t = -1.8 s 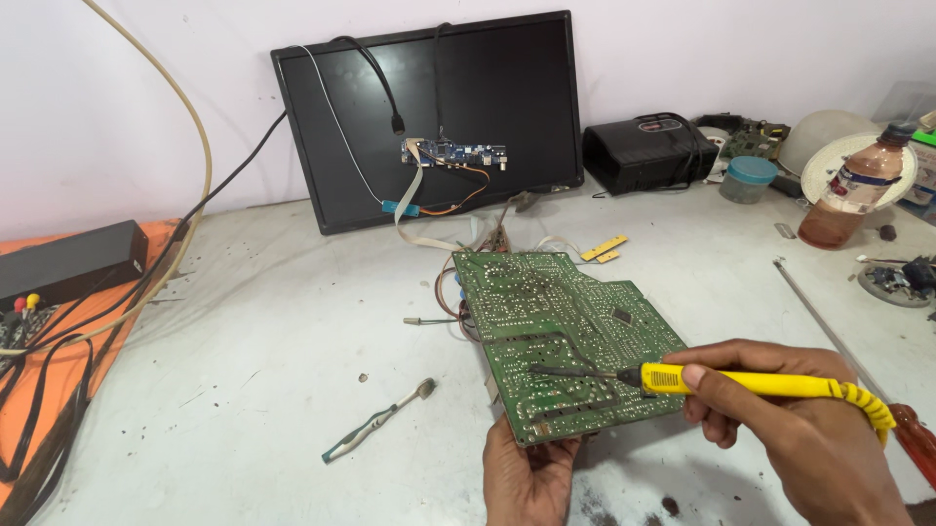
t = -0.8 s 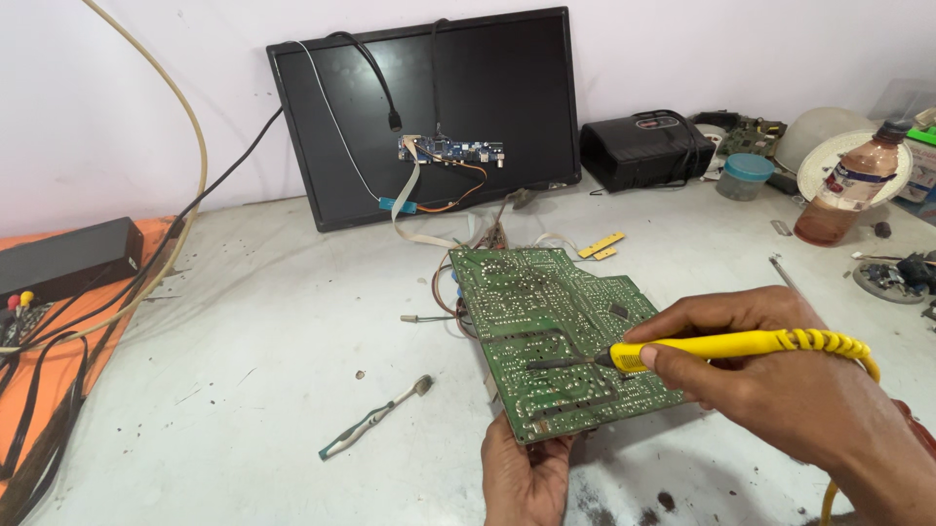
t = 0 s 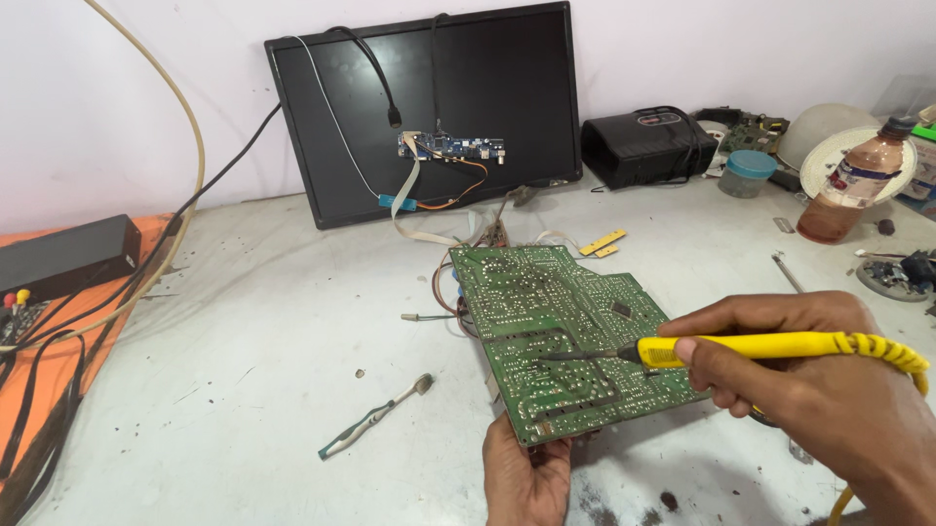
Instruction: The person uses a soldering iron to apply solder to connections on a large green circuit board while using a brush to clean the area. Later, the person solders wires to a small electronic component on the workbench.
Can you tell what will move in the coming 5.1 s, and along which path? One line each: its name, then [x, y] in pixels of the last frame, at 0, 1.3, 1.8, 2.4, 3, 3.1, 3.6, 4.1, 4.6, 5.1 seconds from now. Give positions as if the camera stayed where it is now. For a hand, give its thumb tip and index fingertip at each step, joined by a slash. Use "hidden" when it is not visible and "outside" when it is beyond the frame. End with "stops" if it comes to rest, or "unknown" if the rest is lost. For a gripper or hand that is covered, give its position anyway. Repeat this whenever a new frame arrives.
right hand: [683, 351]/[679, 341] [665, 359]/[658, 351] [681, 359]/[674, 349] [688, 348]/[678, 341] [686, 355]/[679, 344] [686, 355]/[681, 344] [693, 359]/[685, 345] [685, 361]/[679, 349] [678, 356]/[676, 350] [685, 351]/[675, 341]

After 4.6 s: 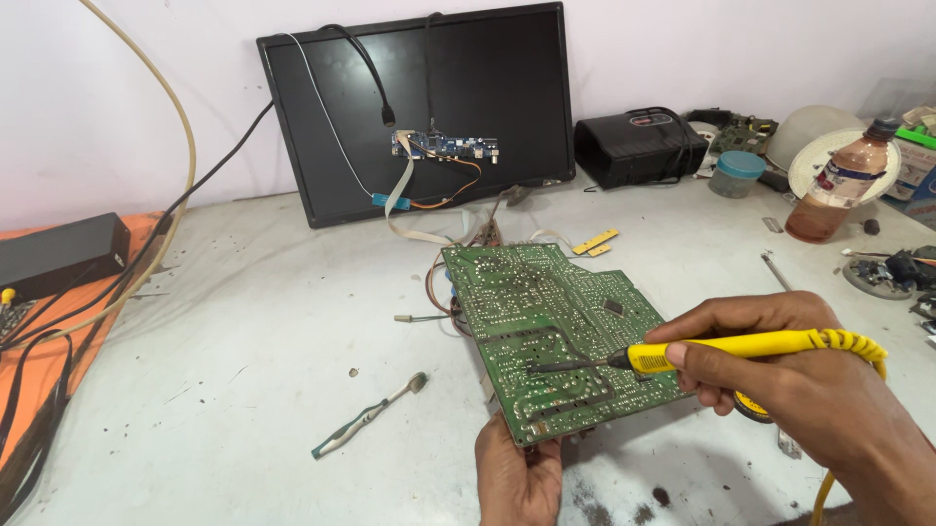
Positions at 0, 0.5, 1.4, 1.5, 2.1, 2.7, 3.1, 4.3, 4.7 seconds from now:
yellow soldering iron: [689, 352] [690, 344] [696, 343] [694, 343] [681, 342] [667, 330] [667, 336] [686, 335] [683, 337]
right hand: [670, 354]/[669, 347] [678, 349]/[667, 338] [681, 346]/[672, 335] [683, 347]/[674, 336] [664, 349]/[655, 342] [633, 332]/[633, 334] [634, 344]/[630, 338] [669, 338]/[666, 333] [665, 340]/[661, 336]

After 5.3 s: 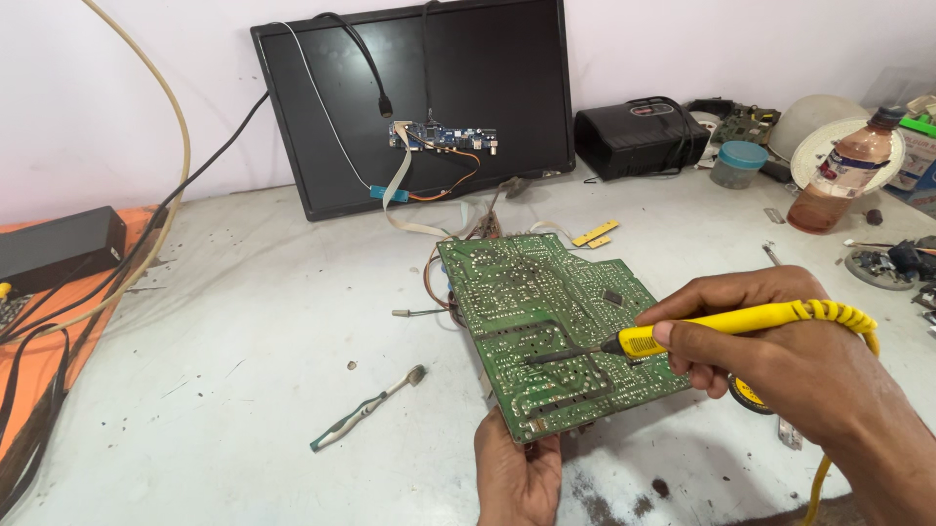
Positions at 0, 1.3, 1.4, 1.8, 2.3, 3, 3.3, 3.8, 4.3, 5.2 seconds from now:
right hand: [659, 334]/[655, 328] [649, 334]/[642, 329] [648, 336]/[640, 329] [658, 333]/[653, 331] [662, 336]/[658, 327] [674, 336]/[661, 325] [671, 341]/[660, 329] [679, 332]/[671, 322] [673, 328]/[670, 322] [681, 333]/[670, 321]

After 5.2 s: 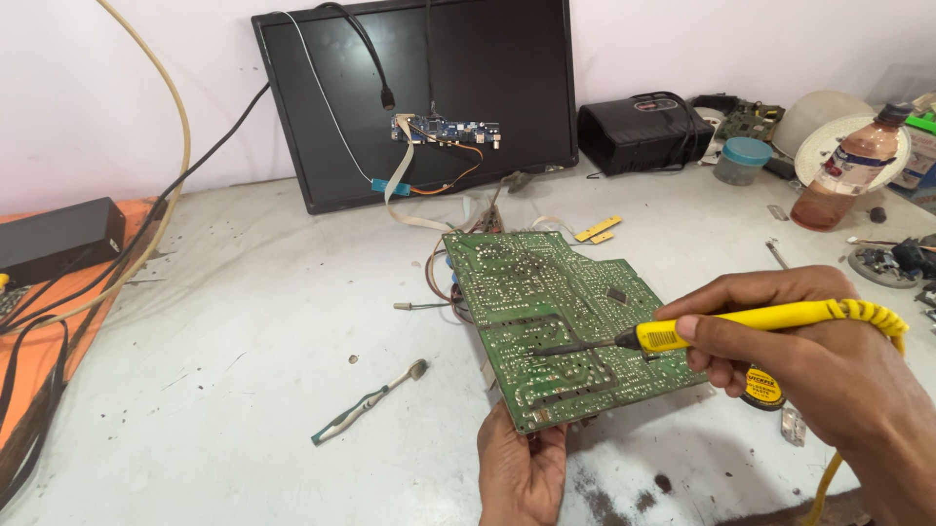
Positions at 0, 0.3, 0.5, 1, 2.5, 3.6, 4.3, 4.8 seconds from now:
right hand: [685, 330]/[675, 318] [684, 331]/[676, 319] [683, 332]/[675, 320] [679, 329]/[670, 324] [675, 342]/[662, 328] [671, 342]/[656, 328] [666, 340]/[657, 329] [679, 333]/[669, 320]

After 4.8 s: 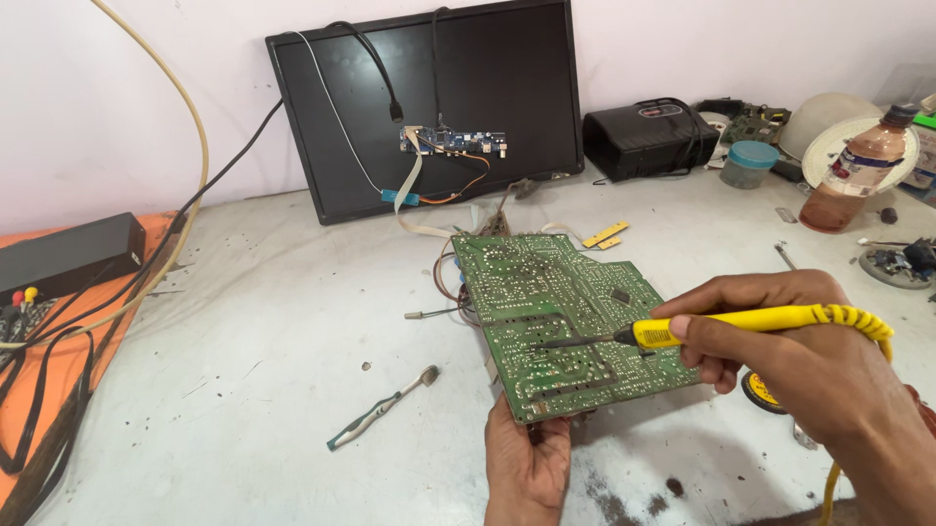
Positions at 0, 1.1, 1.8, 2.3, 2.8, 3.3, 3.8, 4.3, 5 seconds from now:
right hand: [678, 330]/[669, 319] [672, 330]/[662, 319] [659, 335]/[656, 327] stops

